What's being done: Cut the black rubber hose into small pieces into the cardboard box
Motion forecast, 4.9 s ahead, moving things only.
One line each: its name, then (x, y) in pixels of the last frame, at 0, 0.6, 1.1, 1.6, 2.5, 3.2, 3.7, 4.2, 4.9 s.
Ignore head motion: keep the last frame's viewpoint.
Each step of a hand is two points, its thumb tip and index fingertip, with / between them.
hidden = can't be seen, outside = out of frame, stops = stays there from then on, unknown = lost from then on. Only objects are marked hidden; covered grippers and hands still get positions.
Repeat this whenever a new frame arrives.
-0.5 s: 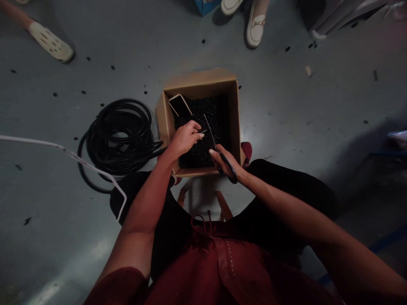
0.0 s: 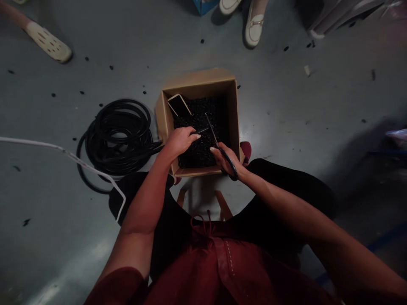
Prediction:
black-handled scissors: (218, 147) (218, 152) (219, 145) (219, 146) (218, 146) (217, 150) (217, 152) (215, 155) (217, 149)
black rubber hose: (200, 131) (198, 131) (201, 121) (203, 124) (202, 126) (202, 129) (200, 135) (198, 139) (200, 127)
left hand: (197, 135)/(196, 136) (195, 137)/(194, 143) (198, 124)/(201, 129) (199, 127)/(203, 127) (198, 130)/(202, 127) (197, 134)/(203, 132) (196, 139)/(195, 145) (194, 143)/(194, 148) (196, 132)/(199, 133)
right hand: (209, 149)/(215, 153) (209, 147)/(214, 155) (209, 146)/(209, 145) (211, 145)/(209, 147) (208, 149)/(209, 143) unknown

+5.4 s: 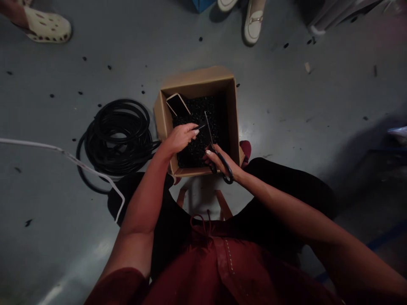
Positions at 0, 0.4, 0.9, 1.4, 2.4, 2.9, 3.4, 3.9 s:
right hand: (205, 152)/(205, 152) (204, 152)/(205, 152) (204, 155)/(206, 150) (206, 153)/(208, 153) (205, 151)/(212, 156) (204, 151)/(208, 155) (204, 151)/(206, 154) (204, 153)/(205, 153)

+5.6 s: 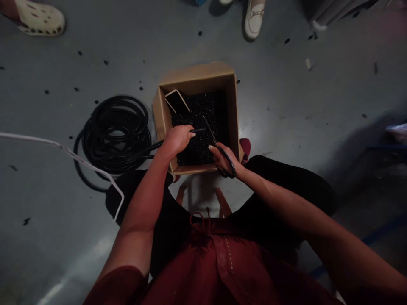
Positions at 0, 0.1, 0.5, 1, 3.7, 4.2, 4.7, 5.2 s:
left hand: (192, 134)/(193, 135) (191, 134)/(193, 134) (193, 128)/(196, 129) (196, 126)/(199, 129) (191, 129)/(194, 130) (196, 130)/(196, 136) stops

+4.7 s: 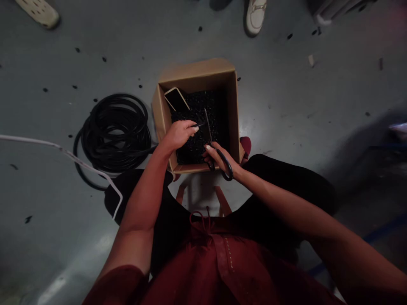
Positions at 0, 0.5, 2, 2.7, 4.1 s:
black-handled scissors: (213, 147) (213, 147) (212, 156) (215, 147) (213, 147)
right hand: (203, 147)/(205, 151) (203, 146)/(206, 151) (201, 155)/(208, 161) (205, 145)/(209, 153) (202, 150)/(203, 149)

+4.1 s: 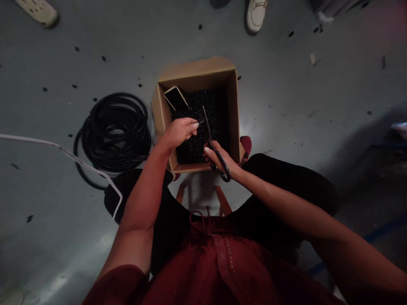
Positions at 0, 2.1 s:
black rubber hose: (200, 123) (200, 134)
left hand: (198, 125)/(196, 132) (198, 137)/(195, 143)
right hand: (202, 149)/(204, 148) (203, 152)/(209, 156)

